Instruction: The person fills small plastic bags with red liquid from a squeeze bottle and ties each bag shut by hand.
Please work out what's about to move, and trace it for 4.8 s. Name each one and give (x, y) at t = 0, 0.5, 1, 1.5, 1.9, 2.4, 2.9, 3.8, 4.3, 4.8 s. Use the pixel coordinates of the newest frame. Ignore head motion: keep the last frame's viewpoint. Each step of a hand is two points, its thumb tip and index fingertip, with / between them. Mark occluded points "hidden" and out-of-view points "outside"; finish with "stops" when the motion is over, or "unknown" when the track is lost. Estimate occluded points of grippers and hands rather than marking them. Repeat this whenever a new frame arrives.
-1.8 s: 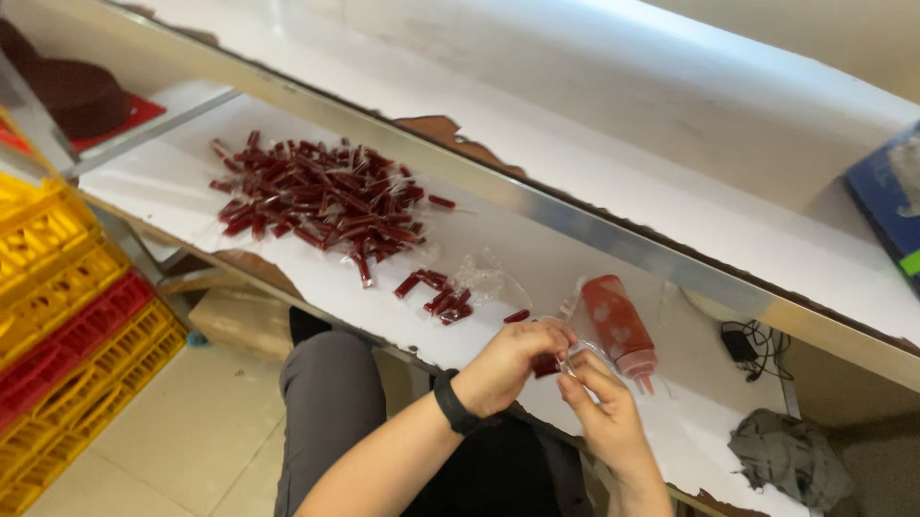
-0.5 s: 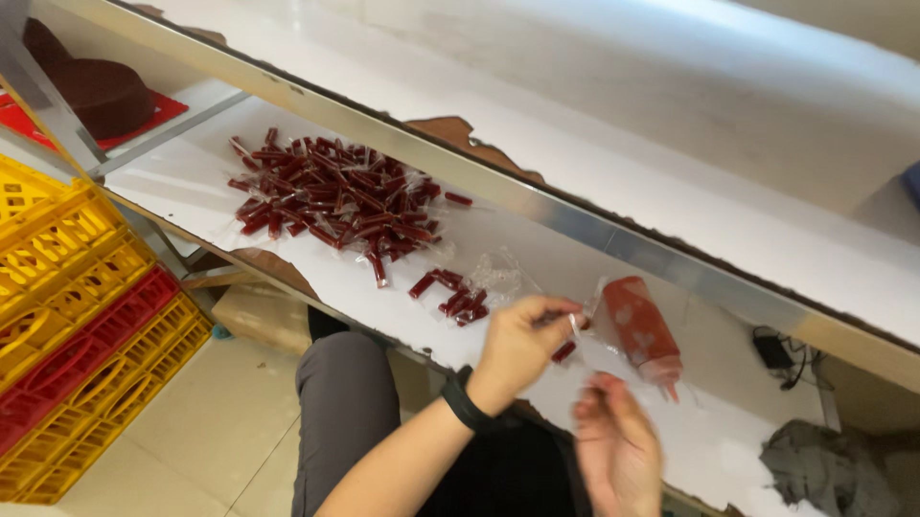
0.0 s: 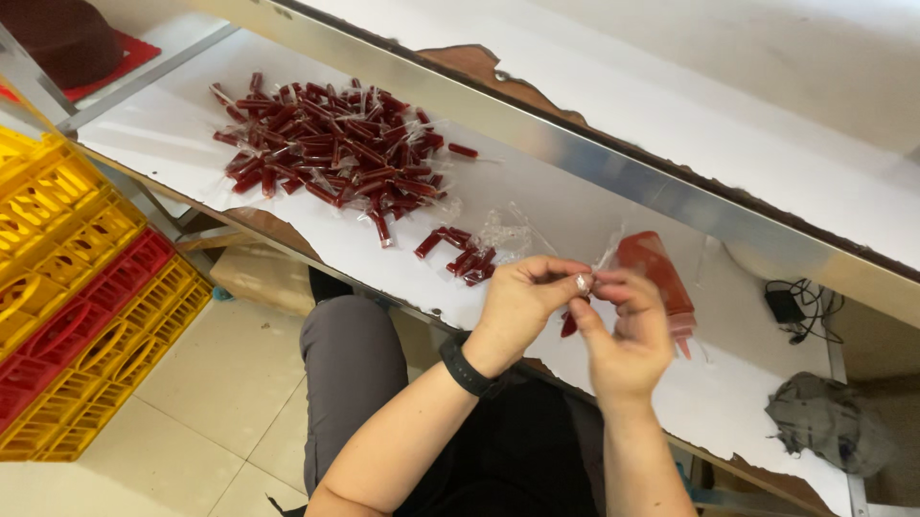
small plastic bag of red liquid: (575, 313) (569, 308) (574, 304) (558, 302) (545, 329) (571, 327) (577, 351) (610, 350) (605, 316) (605, 316)
left hand: (582, 280)/(588, 272) (580, 281)/(581, 267) (585, 297)/(591, 277) (589, 295)/(585, 278) (582, 296)/(601, 294) (599, 328)/(608, 318) (597, 346)/(619, 336) (607, 351)/(606, 354) (501, 258)/(492, 249) (570, 256)/(574, 258)
right hand: (587, 301)/(609, 281) (588, 297)/(597, 293) (598, 312)/(596, 303) (600, 309)/(596, 308) (647, 303)/(640, 297) (680, 296)/(673, 299) (709, 303)/(702, 309) (668, 289)/(667, 290) (588, 238)/(600, 237) (582, 244)/(579, 238)

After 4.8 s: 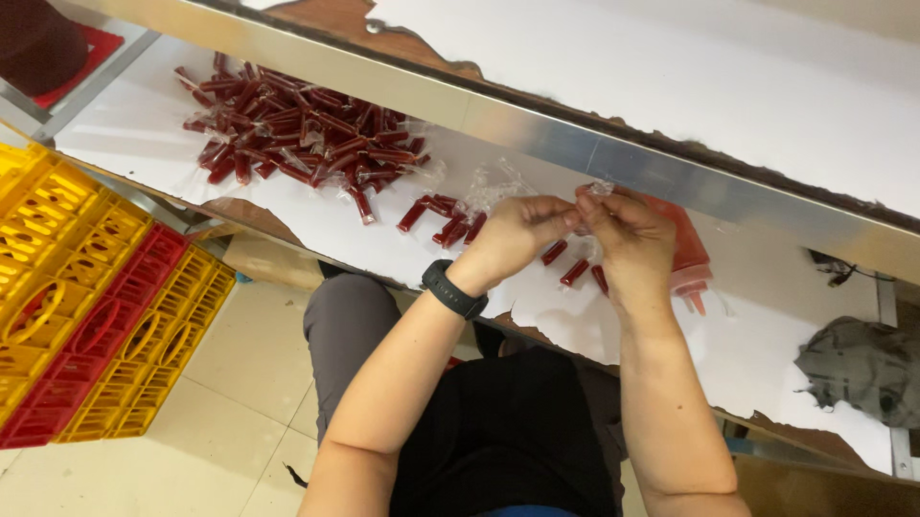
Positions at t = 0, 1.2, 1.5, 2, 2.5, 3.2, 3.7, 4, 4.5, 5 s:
small plastic bag of red liquid: (582, 218) (631, 284) (597, 275) (589, 273) (595, 282) (582, 287) (595, 353) (579, 298) (584, 289) (587, 285)
left hand: (572, 218)/(579, 218) (620, 288)/(636, 292) (582, 252)/(600, 262) (581, 249)/(581, 249) (594, 265)/(595, 265) (582, 286)/(585, 283) (609, 329)/(617, 330) (584, 294)/(590, 291) (589, 271)/(599, 276) (587, 267)/(601, 269)
right hand: (584, 203)/(581, 197) (700, 197)/(679, 200) (616, 265)/(592, 252) (593, 274)/(583, 257) (621, 286)/(595, 280) (595, 298)/(595, 274) (638, 304)/(641, 298) (695, 319)/(697, 307) (656, 308)/(677, 292) (597, 286)/(607, 284)

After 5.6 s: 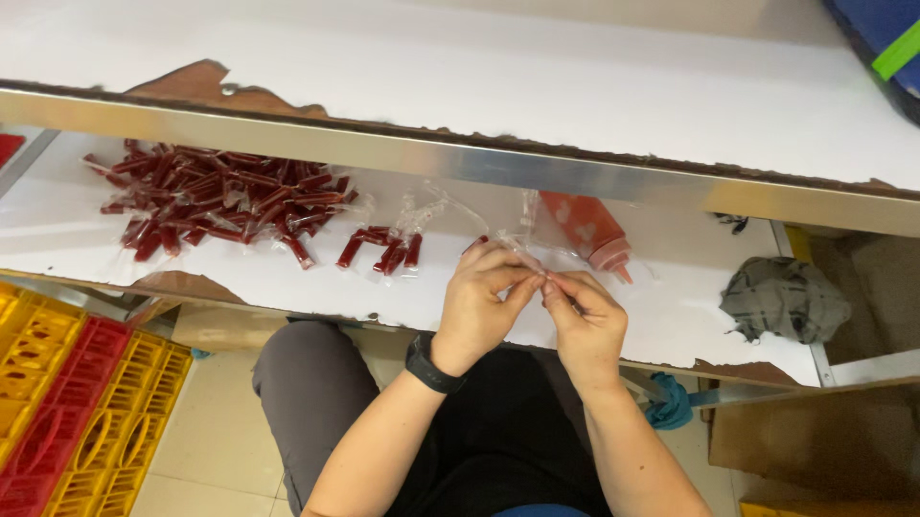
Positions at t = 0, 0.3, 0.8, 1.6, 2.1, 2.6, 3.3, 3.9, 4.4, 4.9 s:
small plastic bag of red liquid: (538, 279) (519, 287) (544, 322) (584, 331) (520, 324) (559, 281) (517, 271) (525, 271) (543, 268) (553, 315)
left hand: (539, 283)/(539, 281) (519, 270)/(522, 279) (550, 299)/(531, 304) (584, 304)/(584, 299) (550, 290)/(556, 285) (556, 269)/(561, 260) (514, 246)/(513, 231) (510, 245)/(506, 230) (542, 268)/(544, 261) (564, 312)/(563, 311)
right hand: (543, 291)/(541, 280) (537, 313)/(535, 314) (620, 285)/(603, 298) (660, 283)/(653, 266) (607, 269)/(593, 272) (556, 286)/(570, 277) (532, 267)/(532, 258) (537, 257)/(536, 261) (580, 254)/(575, 253) (639, 250)/(637, 254)

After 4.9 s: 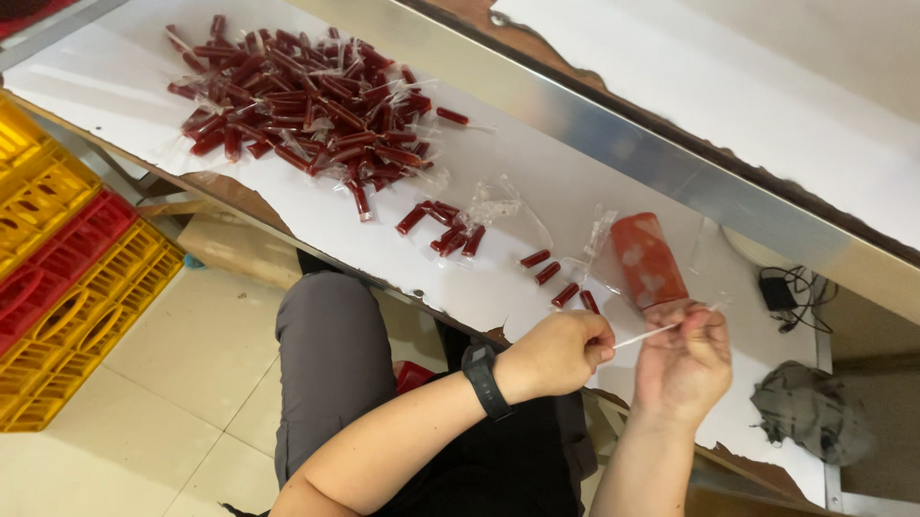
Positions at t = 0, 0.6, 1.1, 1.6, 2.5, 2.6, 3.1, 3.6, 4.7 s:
small plastic bag of red liquid: (601, 349) (530, 309) stops
small plastic bag of red liquid: hidden hidden (492, 199) (567, 281) (572, 261) (579, 265) (584, 278) (597, 276) (559, 287)
left hand: (609, 349)/(607, 347) (480, 232)/(480, 214) (519, 189)/(515, 185) (569, 240)/(587, 249) (570, 233)/(590, 241) (572, 235)/(589, 239) (598, 252)/(591, 241) (610, 266)/(607, 258) (566, 268)/(569, 267)
right hand: (705, 313)/(700, 316) (629, 230)/(633, 214) (596, 257)/(598, 236) (597, 217)/(587, 215) (643, 239)/(612, 234) (613, 262)/(585, 248) (614, 272)/(597, 240) (625, 273)/(609, 250) (576, 310)/(584, 295)

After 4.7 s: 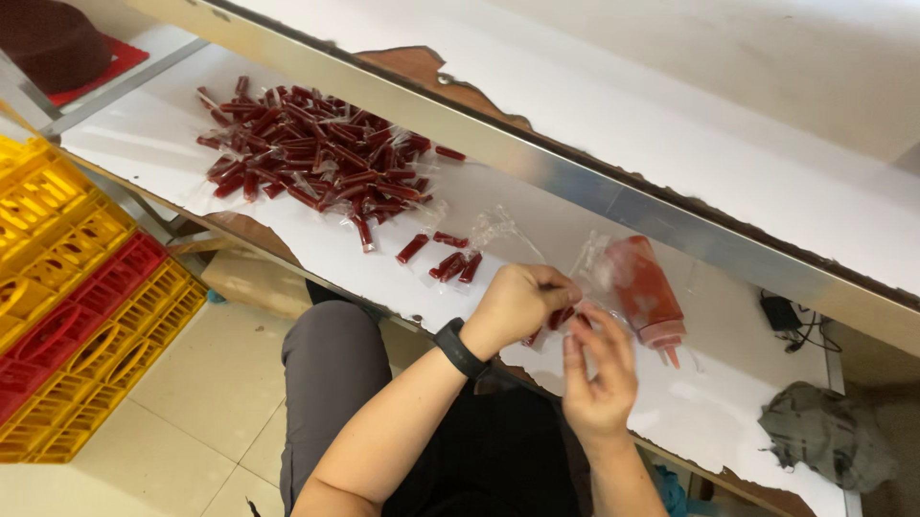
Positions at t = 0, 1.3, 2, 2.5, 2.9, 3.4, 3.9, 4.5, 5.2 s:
small plastic bag of red liquid: (562, 313) (574, 342) (581, 330) (604, 325) (601, 328) (598, 345) (614, 331) (626, 362) (563, 294)
left hand: (569, 295)/(573, 295) (577, 344)/(583, 347) (591, 301)/(600, 305) (598, 319)/(604, 315) (602, 316)/(604, 319) (600, 317)/(602, 315) (617, 330)/(605, 332) (643, 377)/(625, 356) (588, 299)/(592, 292)
right hand: (578, 334)/(584, 320) (683, 341)/(683, 339) (586, 311)/(602, 306) (613, 327)/(614, 322) (618, 327)/(617, 316) (615, 344)/(609, 334) (696, 368)/(679, 369) (769, 346)/(748, 359) (669, 341)/(659, 337)

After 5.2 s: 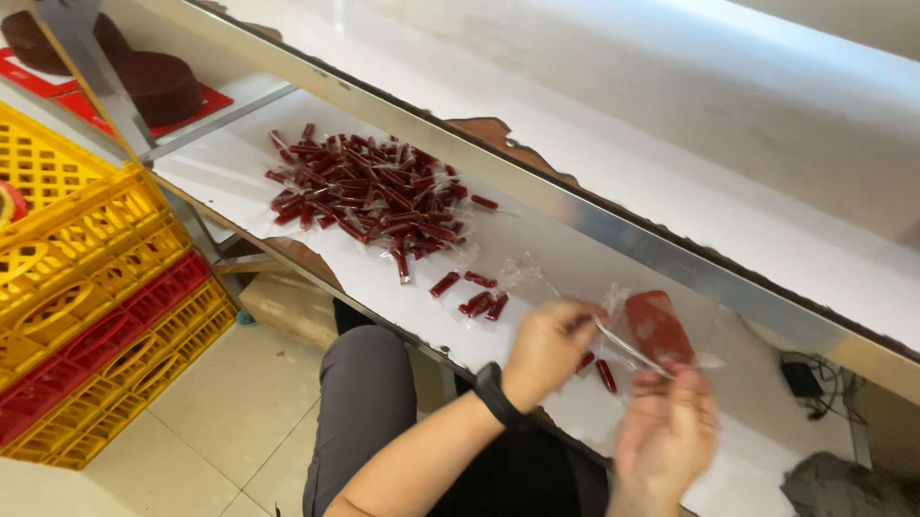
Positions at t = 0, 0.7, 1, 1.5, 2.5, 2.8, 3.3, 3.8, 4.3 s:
small plastic bag of red liquid: (561, 366) (561, 366) (561, 366) (561, 366) (561, 366) (561, 366) (571, 351) (578, 340) (585, 332)
small plastic bag of red liquid: (579, 326) (591, 332) (600, 351) (598, 352) (614, 361) (620, 393) (589, 387) (586, 367) (586, 367)
left hand: (603, 331)/(607, 325) (595, 318)/(602, 308) (604, 319)/(608, 303) (600, 327)/(600, 306) (626, 364)/(628, 359) (635, 398)/(632, 397) (589, 403)/(592, 382) (569, 371)/(572, 356) (511, 276)/(504, 271)
right hand: (681, 376)/(672, 371) (592, 335)/(605, 330) (616, 333)/(622, 332) (615, 338)/(615, 334) (679, 354)/(675, 354) (712, 382)/(712, 386) (635, 313)/(632, 314) (606, 291)/(618, 277) (654, 286)/(669, 285)

